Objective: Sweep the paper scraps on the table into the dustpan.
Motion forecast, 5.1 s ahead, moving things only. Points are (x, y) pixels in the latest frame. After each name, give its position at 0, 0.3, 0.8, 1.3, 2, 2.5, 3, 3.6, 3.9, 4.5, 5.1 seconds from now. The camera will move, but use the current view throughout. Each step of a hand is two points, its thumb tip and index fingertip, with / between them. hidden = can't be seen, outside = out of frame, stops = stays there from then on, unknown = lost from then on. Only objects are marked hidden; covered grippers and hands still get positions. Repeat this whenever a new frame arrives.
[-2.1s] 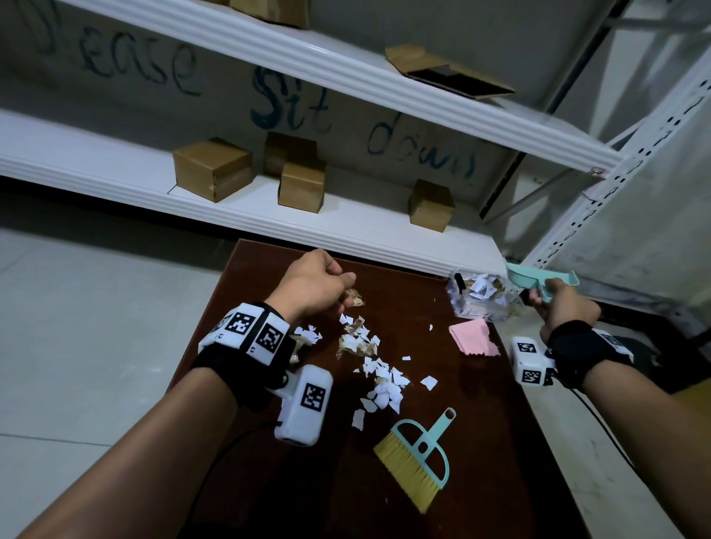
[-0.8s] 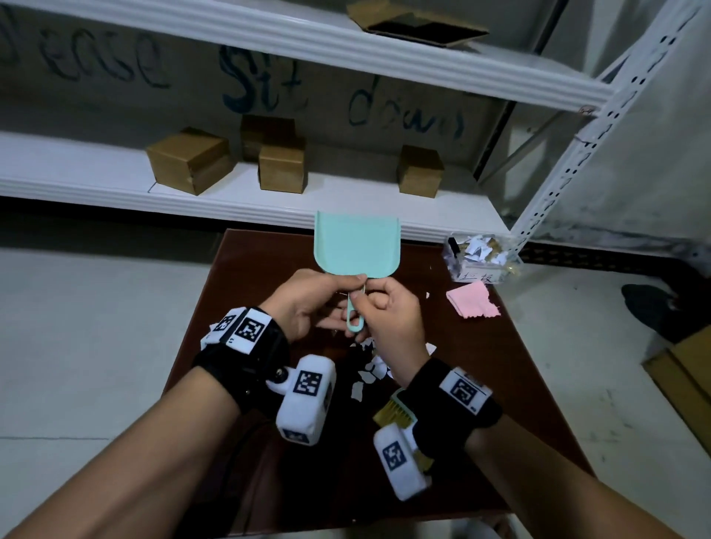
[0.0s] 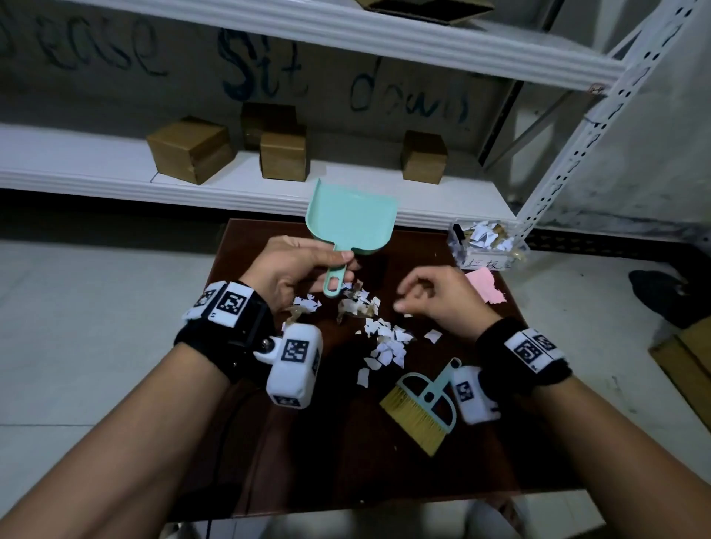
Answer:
mint green dustpan: (350, 221) (305, 200) (232, 185) (207, 176) (225, 188) (263, 217) (220, 262) (241, 252) (256, 265) (262, 325) (297, 336)
small green brush with yellow bristles: (422, 407) (421, 408) (399, 399) (253, 311) (281, 323) (362, 298) (350, 238) (336, 273) (340, 304) (430, 288) (404, 276)
pile of paper scraps: (378, 328) (378, 328) (378, 328) (378, 328) (315, 334) (387, 331) (370, 323) (372, 323) (382, 335) (391, 339) (391, 339)
left hand: (354, 263)/(348, 261) (304, 238)/(301, 237) (232, 222)/(235, 223) (206, 215)/(211, 217) (222, 221)/(225, 223) (250, 252)/(249, 254) (195, 292)/(190, 295) (215, 285)/(215, 286) (227, 297)/(226, 300) (237, 335)/(224, 338) (268, 341)/(261, 338)
right hand: (394, 310)/(402, 296) (460, 390)/(440, 359) (449, 366)/(442, 355) (313, 300)/(318, 298) (333, 308)/(330, 306) (417, 279)/(405, 274) (384, 248)/(379, 234) (388, 280)/(367, 276) (386, 292)/(372, 291) (445, 265)/(443, 268) (399, 275)/(411, 290)

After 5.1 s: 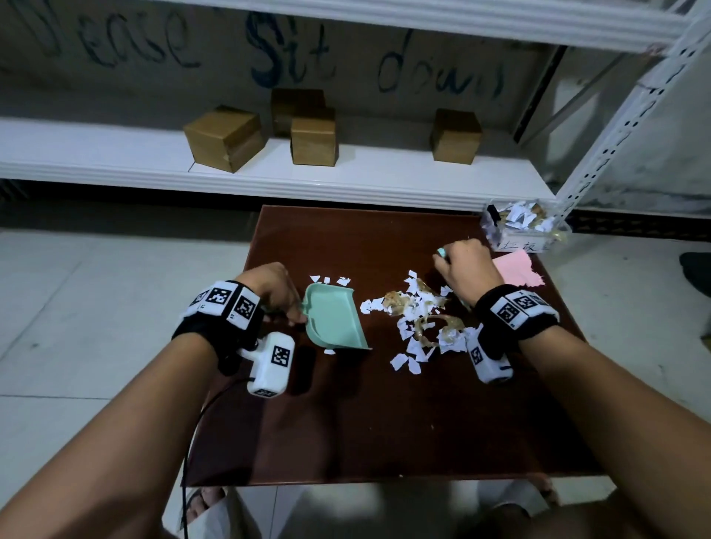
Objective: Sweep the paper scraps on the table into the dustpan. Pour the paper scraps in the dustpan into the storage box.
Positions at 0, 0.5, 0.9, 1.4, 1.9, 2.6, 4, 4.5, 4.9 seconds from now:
mint green dustpan: (332, 317) (377, 316) (377, 317) (372, 302) (335, 317) (354, 330) (391, 279) (398, 253) (411, 240)
small green brush with yellow bristles: (443, 255) (406, 287) (409, 284) (476, 250) (511, 322) (440, 311) (494, 233) (448, 307) (445, 308)
pile of paper scraps: (423, 320) (391, 311) (390, 311) (382, 295) (335, 305) (384, 320) (395, 271) (402, 240) (416, 227)
left hand: (305, 322)/(298, 319) (348, 326)/(336, 325) (338, 332)/(335, 327) (328, 320)/(336, 312) (286, 325)/(297, 315) (311, 336)/(317, 324) (349, 300)/(354, 294) (365, 284)/(369, 280) (386, 278)/(388, 273)
right hand: (433, 256)/(445, 271) (397, 257)/(415, 278) (408, 249)/(417, 271) (512, 210)/(504, 226) (498, 284)/(514, 291) (429, 276)/(442, 300) (513, 212)/(504, 222) (452, 344)/(432, 325) (406, 277)/(401, 297)

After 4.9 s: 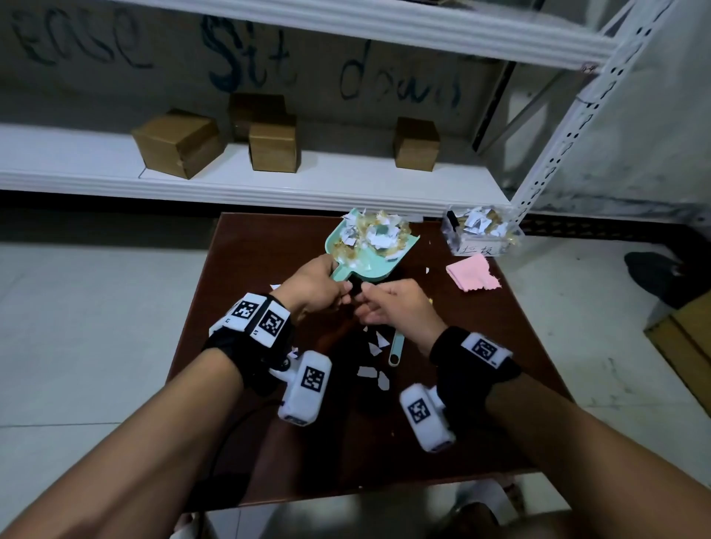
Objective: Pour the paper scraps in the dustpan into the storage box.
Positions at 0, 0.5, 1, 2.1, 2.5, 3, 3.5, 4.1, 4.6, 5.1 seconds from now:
mint green dustpan: (369, 248) (384, 250) (412, 252) (485, 222) (494, 231) (484, 223) (483, 224) (497, 207) (498, 189) (500, 179)
pile of paper scraps: (373, 235) (388, 241) (416, 245) (483, 212) (489, 220) (478, 214) (478, 215) (478, 227) (479, 219) (479, 219)
left hand: (345, 286)/(347, 281) (367, 299)/(359, 284) (374, 288)/(357, 270) (315, 216)/(303, 208) (316, 220)/(301, 213) (314, 211)/(299, 204) (313, 211)/(299, 203) (320, 211)/(304, 204) stops
right hand: (364, 285)/(360, 305) (359, 282)/(361, 284) (392, 281)/(394, 285) (489, 237)/(487, 241) (510, 233)/(512, 239) (507, 229)/(526, 226) (506, 225)/(526, 220) (516, 187)/(529, 193) (526, 168)/(532, 178) (533, 156)/(537, 166)

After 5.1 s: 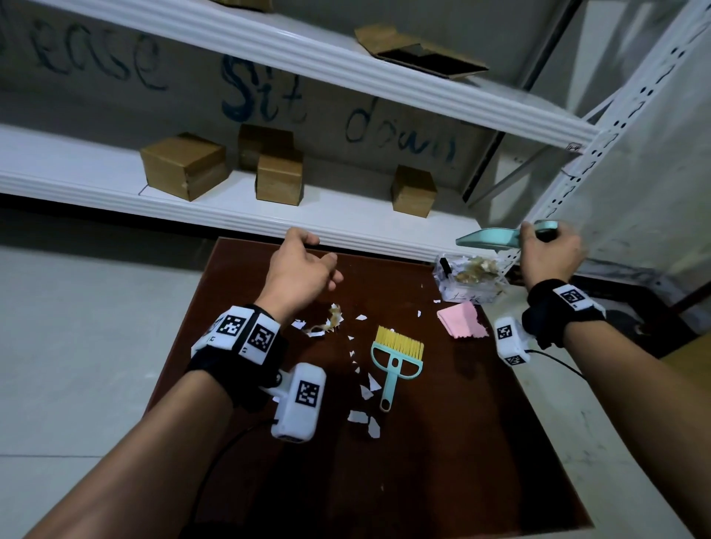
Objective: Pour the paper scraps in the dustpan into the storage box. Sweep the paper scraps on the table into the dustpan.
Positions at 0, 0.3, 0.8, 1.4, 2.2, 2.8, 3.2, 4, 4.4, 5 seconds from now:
mint green dustpan: (497, 237) (483, 240) (373, 263) (347, 275) (325, 266) (316, 256) (306, 250) (295, 245) (281, 233) (269, 231)
small green brush with yellow bristles: (397, 358) (397, 358) (397, 358) (397, 358) (396, 351) (428, 277) (433, 291) (392, 308) (360, 327) (322, 308)
left hand: (331, 252)/(318, 242) (330, 256)/(323, 250) (342, 270)/(349, 294) (332, 294)/(326, 307) (311, 269)/(311, 293) (303, 261)/(305, 283) (294, 255)/(297, 278) (282, 248)/(286, 272) (267, 238)/(274, 261) (256, 236)/(263, 260)
right hand: (528, 221)/(530, 228) (511, 226)/(516, 224) (401, 268)/(406, 253) (352, 325)/(341, 310) (393, 376)/(414, 371) (449, 281)/(442, 285) (450, 300)/(449, 312) (407, 303)/(405, 309) (373, 298)/(378, 309) (340, 311)/(333, 307)

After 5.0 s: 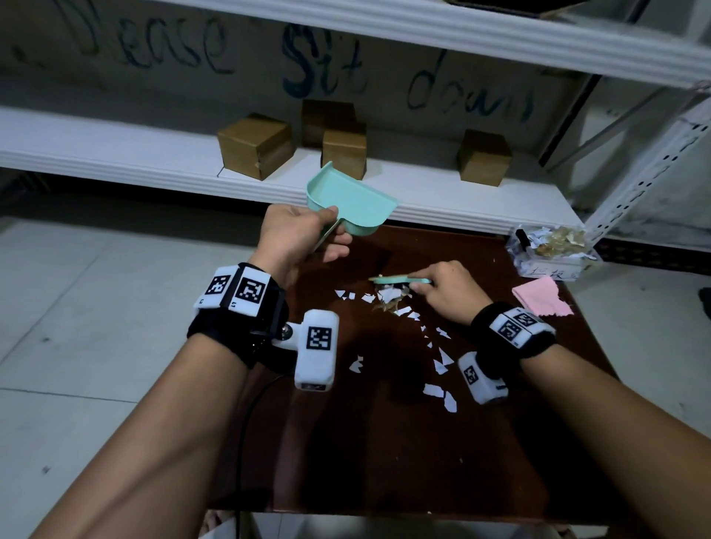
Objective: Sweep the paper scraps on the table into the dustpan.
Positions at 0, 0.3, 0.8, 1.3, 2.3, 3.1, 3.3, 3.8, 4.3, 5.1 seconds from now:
mint green dustpan: (349, 202) (350, 199) (353, 200) (353, 203) (369, 208) (388, 215) (394, 219) (394, 238) (380, 302) (396, 331)
small green brush with yellow bristles: (398, 281) (422, 313) (376, 272) (386, 307) (353, 377) (416, 460) (426, 461) (458, 376) (512, 303) (456, 320)
left hand: (337, 208)/(344, 232) (338, 206)/(345, 230) (340, 206)/(346, 230) (339, 211)/(345, 235) (353, 215)/(357, 238) (375, 222)/(373, 245) (379, 224)/(377, 248) (375, 246)/(370, 269) (364, 289)/(350, 310) (354, 335)/(357, 330)
right hand: (415, 284)/(407, 281) (444, 305)/(435, 305) (392, 282)/(389, 271) (423, 307)/(407, 304) (382, 352)/(378, 348) (433, 401)/(427, 403) (438, 409)/(431, 411) (481, 339)/(470, 339) (531, 288)/(520, 286) (449, 288)/(460, 306)

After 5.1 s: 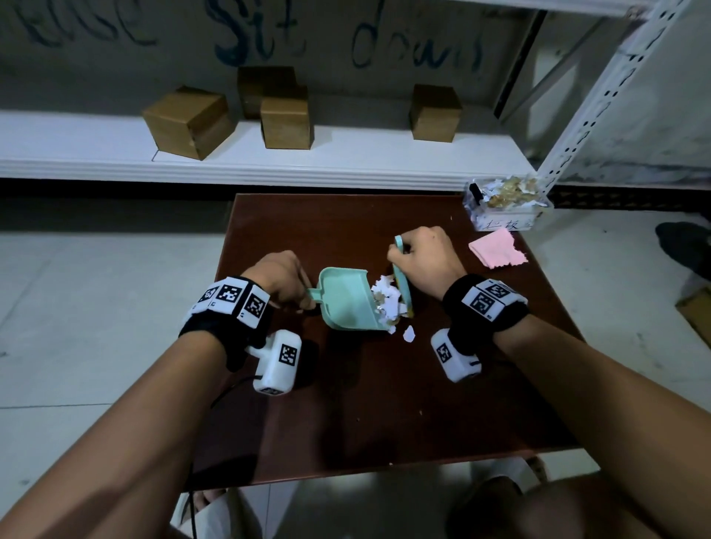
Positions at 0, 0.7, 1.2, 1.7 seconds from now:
mint green dustpan: (348, 299) (346, 301) (323, 311) (328, 314)
small green brush with yellow bristles: (402, 280) (391, 253) (434, 304) (370, 292)
left hand: (305, 308)/(309, 303) (303, 318)/(304, 305) (271, 325)/(277, 312) (279, 330)/(279, 318)
right hand: (394, 249)/(408, 266) (409, 212)/(410, 235) (422, 267)/(438, 279) (358, 255)/(378, 276)

